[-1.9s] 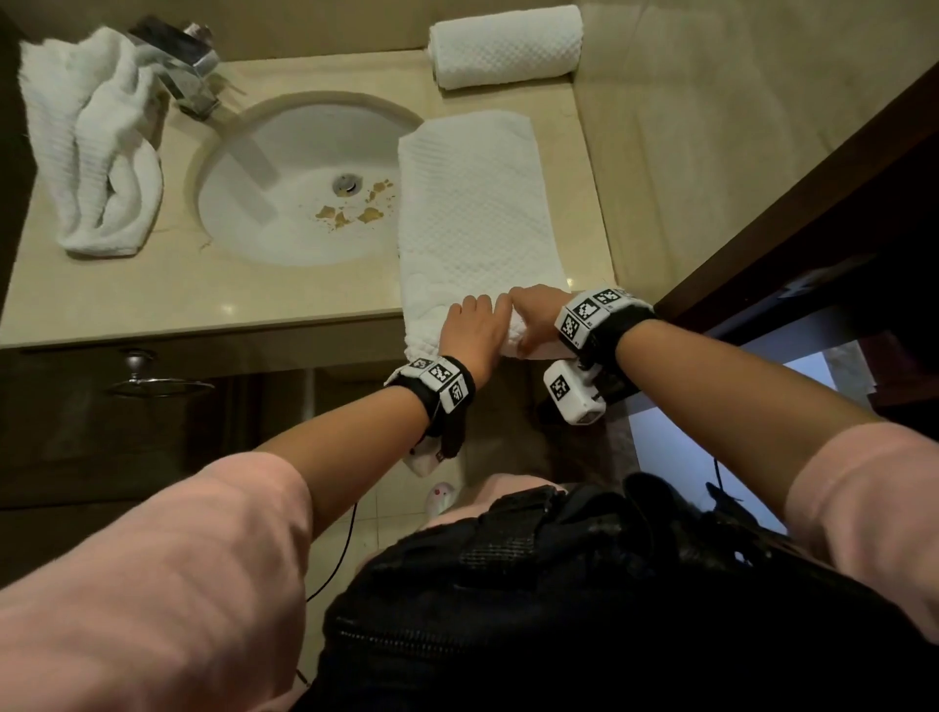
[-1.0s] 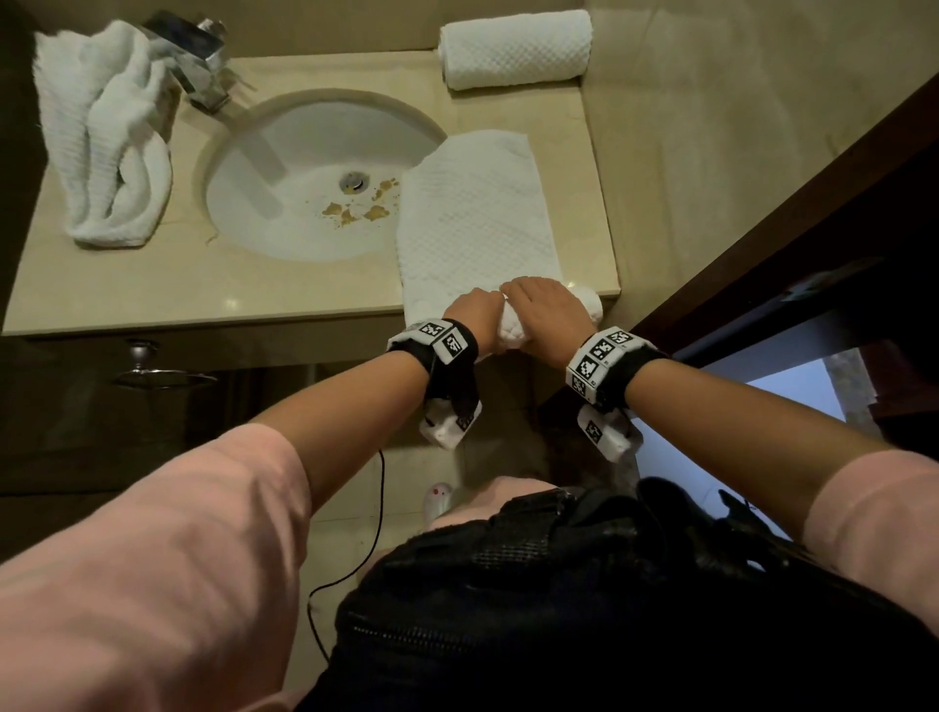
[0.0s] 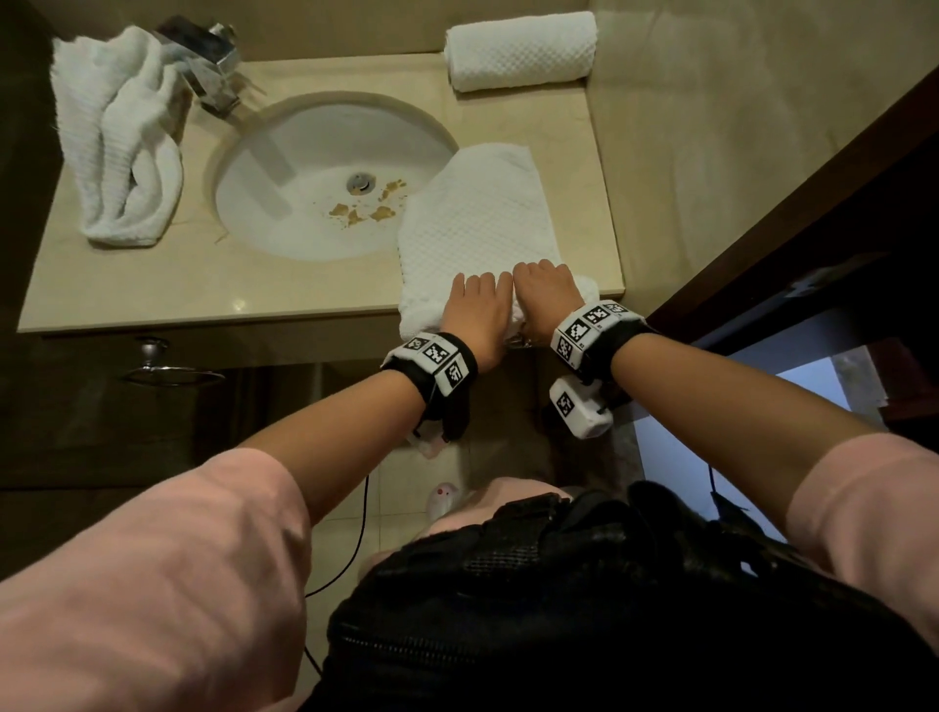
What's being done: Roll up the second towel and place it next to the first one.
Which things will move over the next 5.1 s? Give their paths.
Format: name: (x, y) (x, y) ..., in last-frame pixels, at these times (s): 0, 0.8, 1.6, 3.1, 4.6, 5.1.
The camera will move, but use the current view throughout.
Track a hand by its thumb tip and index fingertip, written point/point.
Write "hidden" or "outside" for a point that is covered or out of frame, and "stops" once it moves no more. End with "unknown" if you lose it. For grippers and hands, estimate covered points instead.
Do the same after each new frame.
white textured towel: (483, 252) (472, 249) (456, 263) (463, 242) (460, 245) (457, 266)
left hand: (502, 330)/(499, 285) (487, 328)/(488, 277) (469, 331)/(477, 282) (463, 297)/(467, 252) (453, 281)/(449, 233) (438, 290)/(444, 238)
right hand: (517, 319)/(522, 281) (517, 317)/(522, 282) (496, 336)/(495, 305) (501, 297)/(497, 255) (483, 284)/(481, 232) (484, 283)/(478, 240)

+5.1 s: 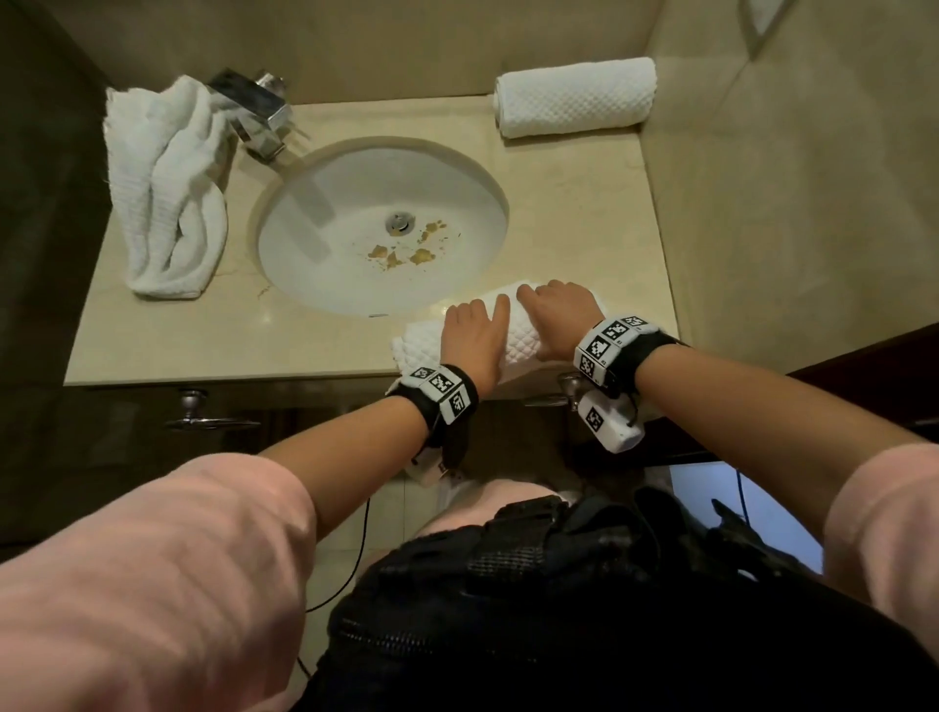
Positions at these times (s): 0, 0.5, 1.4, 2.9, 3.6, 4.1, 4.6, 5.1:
white textured towel: (508, 335) (514, 320) (598, 239) (552, 326) (548, 316) (542, 314) stops
left hand: (487, 360)/(495, 305) (505, 355)/(499, 300) (571, 244)/(595, 208) (532, 353)/(534, 296) (518, 334)/(524, 287) (552, 339)/(521, 274) (494, 285)/(478, 304) (487, 289)/(481, 301)
right hand: (536, 353)/(531, 308) (549, 354)/(524, 292) (634, 267)/(634, 203) (592, 349)/(570, 288) (583, 338)/(564, 285) (572, 343)/(564, 284) (563, 284)/(603, 255) (588, 276)/(594, 300)

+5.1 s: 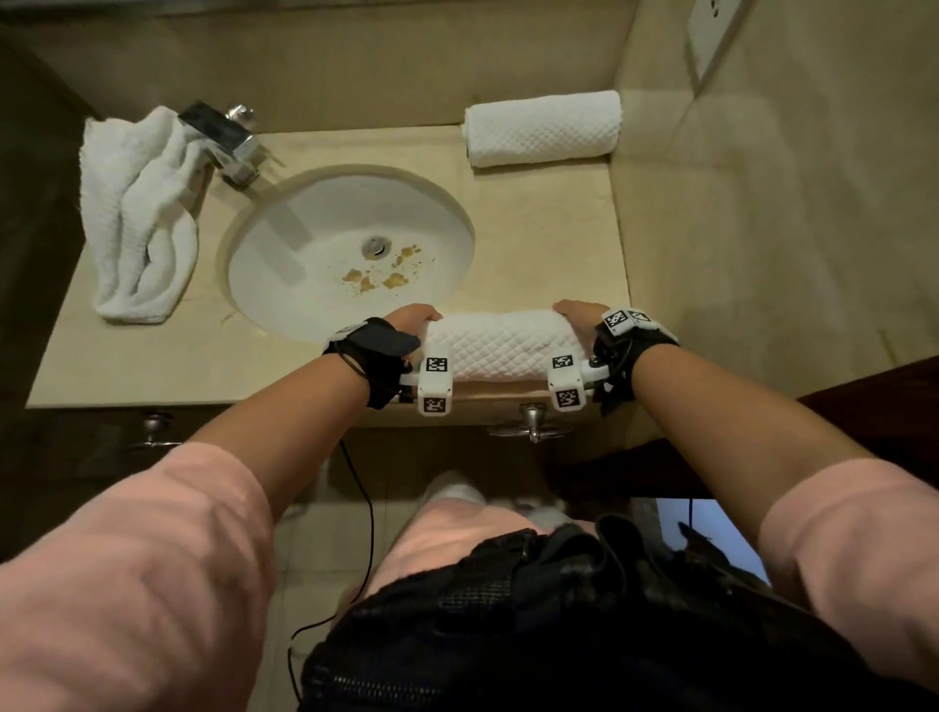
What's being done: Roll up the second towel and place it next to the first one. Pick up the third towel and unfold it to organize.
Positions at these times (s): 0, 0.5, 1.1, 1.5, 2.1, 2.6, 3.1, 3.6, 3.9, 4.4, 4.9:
white textured towel: (503, 345) (525, 299) (555, 225) (555, 227) (549, 211) (579, 191) stops
white towel with embossed flower: (142, 214) (142, 214) (142, 214) (142, 214) (142, 214) (142, 214) (142, 214) (142, 214) (142, 214) (93, 199) (107, 193)
left hand: (440, 320)/(433, 333) (453, 243)/(461, 259) (492, 194)/(488, 208) (491, 199)/(480, 211) (472, 157)/(441, 179) (385, 214)/(391, 212) (216, 247)/(220, 247) (90, 249)/(81, 262) (113, 263)/(90, 264) (44, 231)/(77, 210) outside/(38, 148)
right hand: (546, 307)/(555, 330) (569, 256)/(584, 299) (584, 170)/(634, 171) (569, 174)/(585, 155) (568, 160)/(573, 151) (471, 211)/(466, 207) (350, 220)/(351, 228) (178, 239)/(179, 241) (124, 214)/(188, 200) (90, 191)/(84, 194) (64, 145)/(34, 124)

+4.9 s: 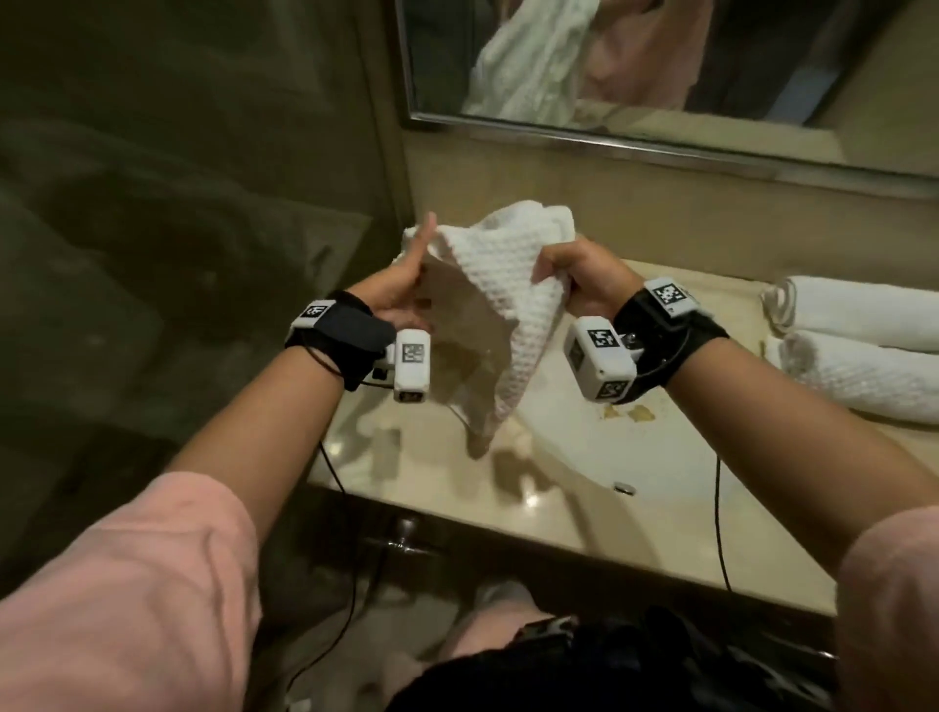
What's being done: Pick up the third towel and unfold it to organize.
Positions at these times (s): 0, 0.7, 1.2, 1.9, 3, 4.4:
white towel with embossed flower: (491, 308) (739, 500) outside outside outside outside
left hand: (437, 212)/(463, 262) (707, 438)/(672, 401) outside outside outside unknown
right hand: (535, 282)/(508, 256) outside/(845, 512) outside outside outside unknown

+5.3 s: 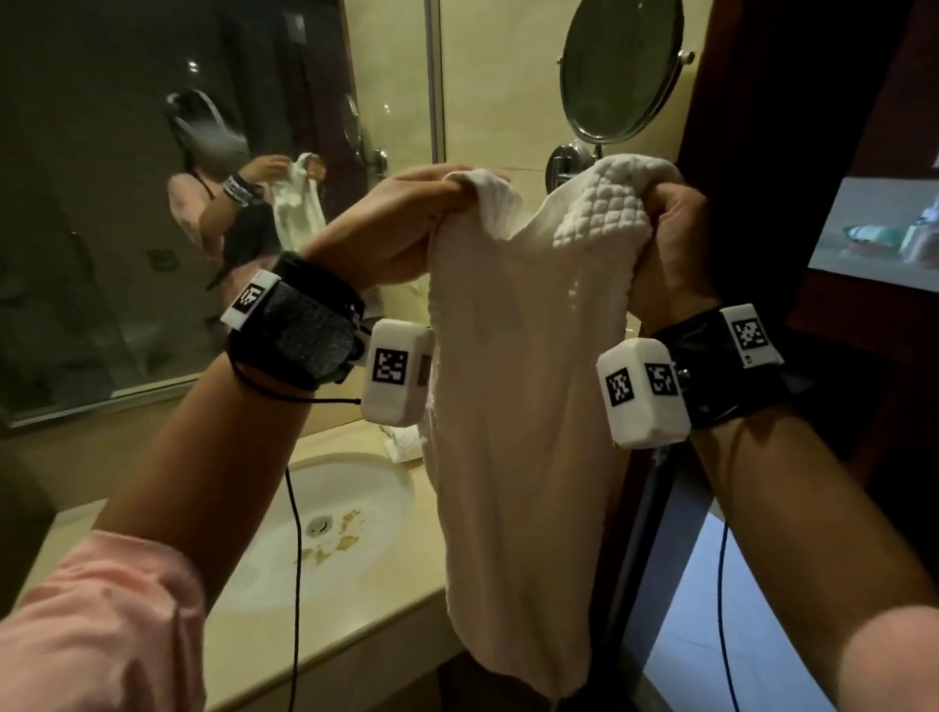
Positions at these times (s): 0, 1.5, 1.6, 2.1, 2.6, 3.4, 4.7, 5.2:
white towel with embossed flower: (528, 411) (437, 425) (432, 417) (407, 426) (419, 454) (424, 466) (429, 494) (434, 499)
left hand: (482, 197)/(513, 193) (282, 251)/(280, 245) (275, 234)/(272, 231) (287, 282)/(286, 288) (305, 353)/(310, 357) (327, 403)/(323, 413) unknown
right hand: (623, 196)/(607, 192) (525, 228)/(521, 214) (511, 223)/(508, 210) (459, 272)/(447, 257) (451, 320)/(441, 317) (440, 352)/(446, 348) (447, 396)/(465, 404) (458, 405)/(486, 402)

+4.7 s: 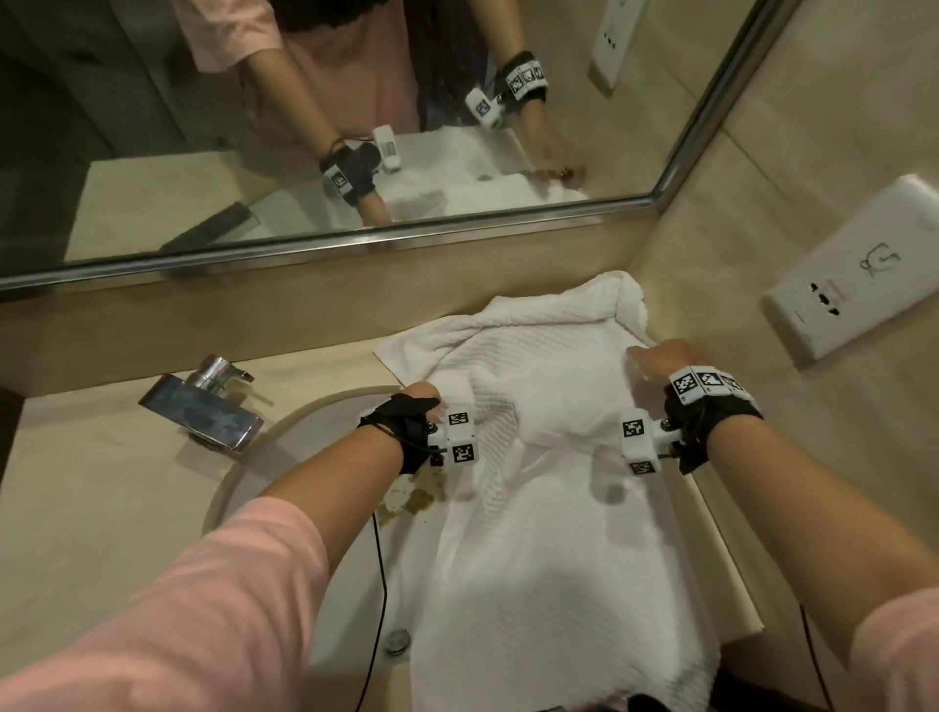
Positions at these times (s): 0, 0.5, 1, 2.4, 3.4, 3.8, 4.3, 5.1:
white towel with embossed flower: (550, 499) (552, 500) (552, 503) (563, 508) (561, 503) (566, 500) (566, 500) (590, 551)
right hand: (624, 357)/(644, 371) (634, 374)/(682, 375) (651, 370)/(662, 402) (702, 396)/(711, 408) (709, 433)/(709, 438) (681, 557)/(679, 558) (718, 660)/(728, 660) outside

